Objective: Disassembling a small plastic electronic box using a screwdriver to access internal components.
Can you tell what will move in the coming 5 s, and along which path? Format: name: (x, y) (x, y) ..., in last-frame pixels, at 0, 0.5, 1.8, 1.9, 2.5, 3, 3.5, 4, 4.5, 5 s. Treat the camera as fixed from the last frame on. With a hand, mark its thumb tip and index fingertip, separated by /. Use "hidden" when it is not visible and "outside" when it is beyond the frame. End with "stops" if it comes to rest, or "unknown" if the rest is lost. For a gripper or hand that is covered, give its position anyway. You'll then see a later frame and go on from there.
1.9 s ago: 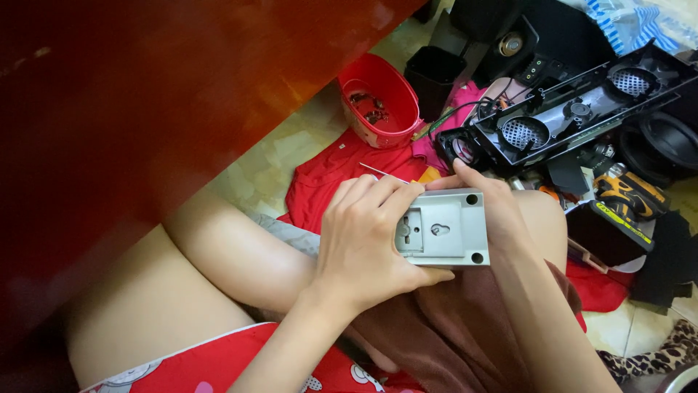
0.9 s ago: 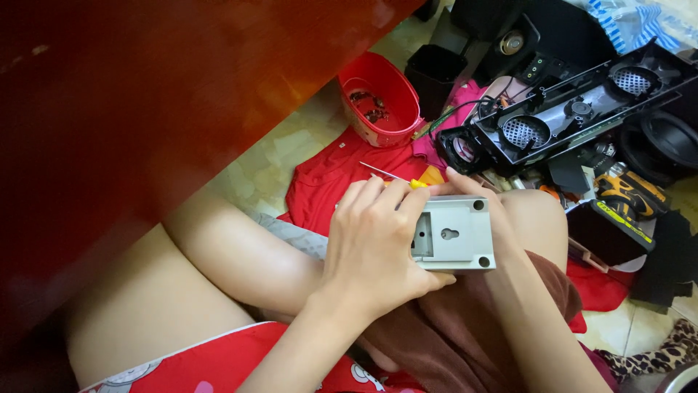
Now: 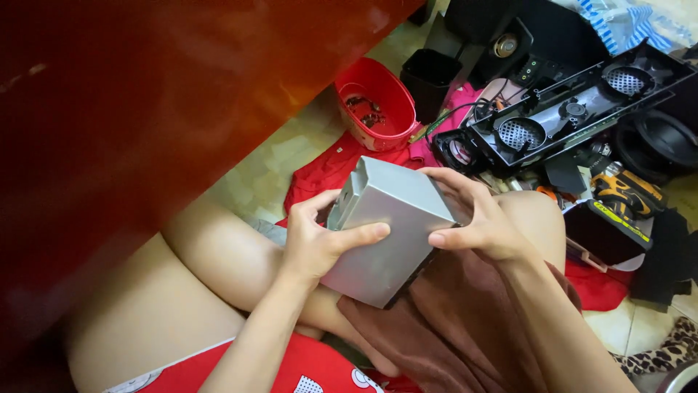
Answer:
gray plastic speaker box: (384, 229) (386, 232) (444, 246) (425, 261) (406, 271) (410, 266) (468, 144) (411, 213) (439, 165) (344, 186)
left hand: (396, 232)/(369, 199) (392, 235)/(369, 203) (425, 222)/(379, 172) (419, 212)/(383, 177) (409, 213)/(379, 192) (417, 210)/(385, 189) (282, 161)/(346, 161) (339, 162)/(377, 152) (302, 165)/(334, 154) (333, 177)/(326, 204)
right hand: (431, 245)/(417, 170) (431, 247)/(418, 173) (461, 189)/(416, 183) (450, 189)/(405, 187) (463, 216)/(418, 215) (461, 214)/(424, 208) (472, 190)/(500, 101) (416, 249)/(437, 155) (468, 131)/(447, 169) (361, 169)/(363, 186)

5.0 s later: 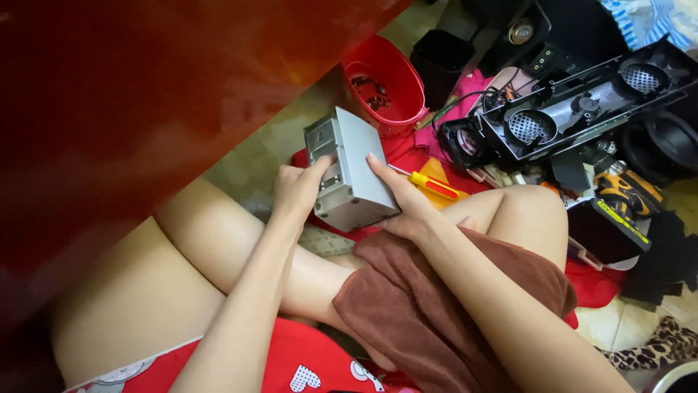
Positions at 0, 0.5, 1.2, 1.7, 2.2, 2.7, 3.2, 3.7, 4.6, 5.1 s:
gray plastic speaker box: (349, 169) (346, 177) (372, 165) (372, 165) (372, 165) (372, 165) (372, 165) (372, 165) (384, 168) (383, 196)
left hand: (337, 159)/(328, 186) (334, 178)/(323, 197) (298, 132)/(337, 140) (361, 165)/(363, 156) (375, 179)/(365, 154) (368, 166)/(367, 156) (353, 158)/(356, 176) (355, 153)/(358, 180) (352, 179)/(371, 141) (368, 232)/(379, 174)
right hand: (368, 151)/(367, 169) (376, 169)/(380, 191) (350, 187)/(346, 179) (331, 206)/(339, 205) (335, 204)/(344, 197) (334, 199)/(344, 195) (360, 176)/(362, 176) (360, 170)/(359, 166) (473, 173)/(476, 170) (416, 178)/(414, 176)

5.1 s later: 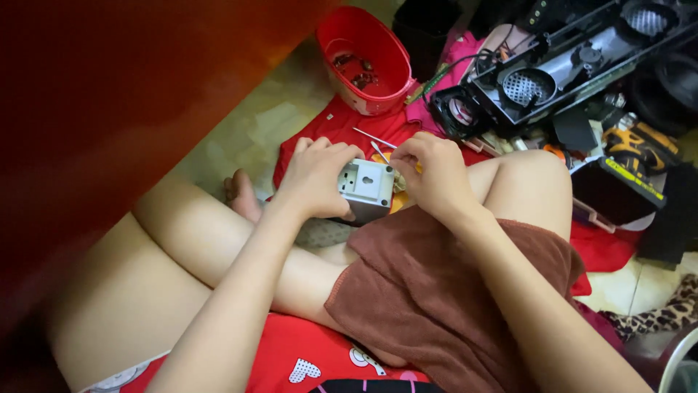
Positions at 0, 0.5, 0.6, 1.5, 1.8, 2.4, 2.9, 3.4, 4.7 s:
yellow and red screwdriver: (376, 139) (376, 139) (376, 139) (376, 139) (376, 139) (382, 159) (401, 124) (472, 72) (377, 70)
right hand: (397, 165)/(395, 163) (393, 168)/(398, 173) (395, 166)/(397, 173) (416, 157)/(420, 164) (418, 174)/(420, 178) (423, 181)/(427, 162) (443, 147)/(461, 118) (458, 94)/(472, 83) (396, 125)/(409, 95)

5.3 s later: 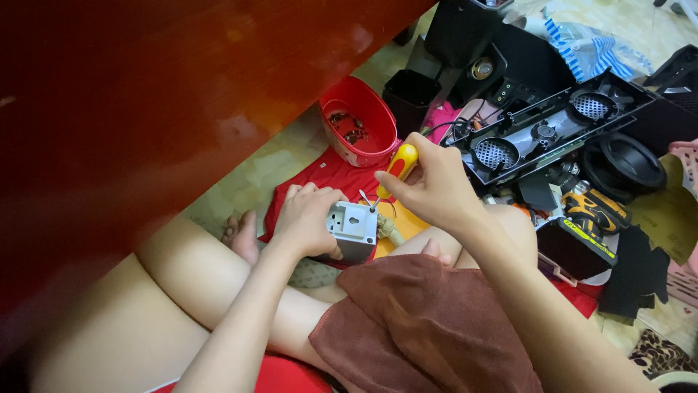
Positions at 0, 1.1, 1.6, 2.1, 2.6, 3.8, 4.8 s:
gray plastic speaker box: (349, 228) (347, 230) (348, 229) (340, 204) (385, 196) (406, 196) (395, 191)
yellow and red screwdriver: (395, 175) (405, 159) (423, 167) (403, 207) hidden (350, 243) (350, 243)
left hand: (338, 262)/(343, 208) (337, 262)/(341, 207) (340, 262)/(343, 206) (364, 231)/(341, 179) (350, 185)/(346, 179) (320, 198)/(333, 198) (335, 178)/(358, 188)
right hand: (384, 180)/(394, 157) (393, 139)/(418, 136) (422, 140)/(443, 139) (413, 211)/(391, 198) (428, 250)/(439, 158) (410, 241)/(421, 126) (395, 204)/(414, 176)

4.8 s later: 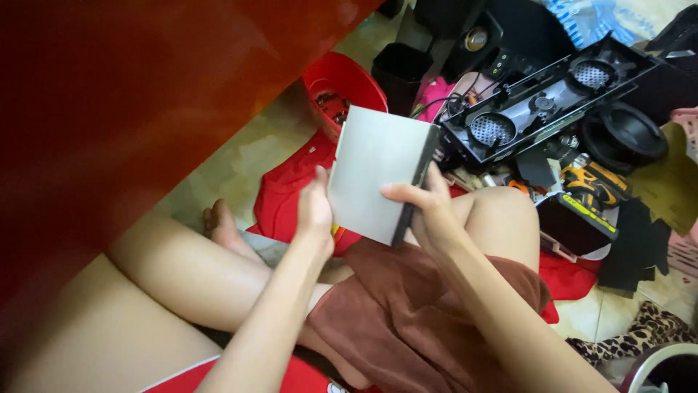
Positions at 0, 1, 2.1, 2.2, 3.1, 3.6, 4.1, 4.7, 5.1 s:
gray plastic speaker box: (381, 175) (301, 190) (316, 204) (324, 193) stops
yellow and red screwdriver: (335, 230) (335, 230) (371, 206) (371, 209) (399, 168) (396, 178) (412, 161) (414, 172) (411, 172)
left hand: (318, 164)/(343, 174) (276, 162)/(284, 163) (298, 166)/(290, 183) (286, 162)/(291, 178) (262, 181)/(272, 178) (289, 181)/(285, 179) (283, 176)/(278, 174) (311, 179)/(320, 179) (315, 181)/(323, 191)
right hand: (380, 188)/(399, 158) (332, 150)/(324, 173) (364, 221)/(379, 211) (364, 220)/(379, 213) (413, 173)/(404, 175) (421, 172)/(424, 171) (452, 153)/(436, 150) (449, 152)/(434, 159) (443, 151)/(430, 160)

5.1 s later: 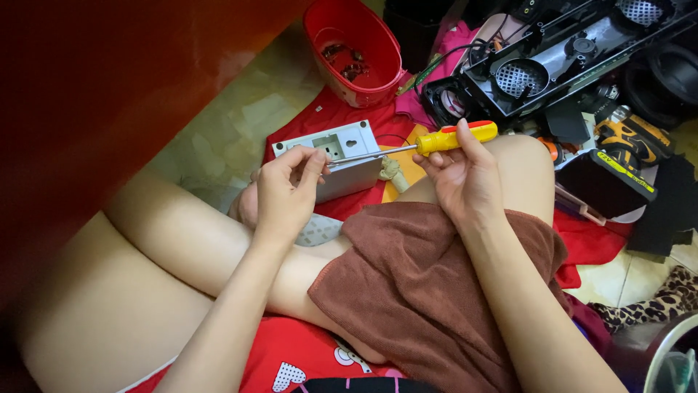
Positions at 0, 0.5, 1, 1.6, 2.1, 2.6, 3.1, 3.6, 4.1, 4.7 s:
yellow and red screwdriver: (430, 143) (431, 142) (430, 142) (430, 142) (431, 143) (431, 144) (434, 149) (434, 149) (446, 155) (485, 152)
left hand: (323, 152)/(332, 163) (324, 153)/(331, 167) (328, 154)/(333, 165) (327, 156)/(334, 167) (330, 159)/(335, 167) (332, 161)/(329, 172) (334, 167)/(333, 173) (333, 166)/(334, 170) (334, 154)/(335, 163) (370, 141)/(379, 157)
right hand: (468, 118)/(453, 129) (468, 118)/(457, 128) (468, 117)/(455, 127) (468, 120)/(452, 125) (468, 124)/(456, 120) (469, 127)/(456, 122) (472, 121)/(457, 126) (472, 115)/(452, 135) (489, 127)/(467, 142) (525, 129)/(516, 139)

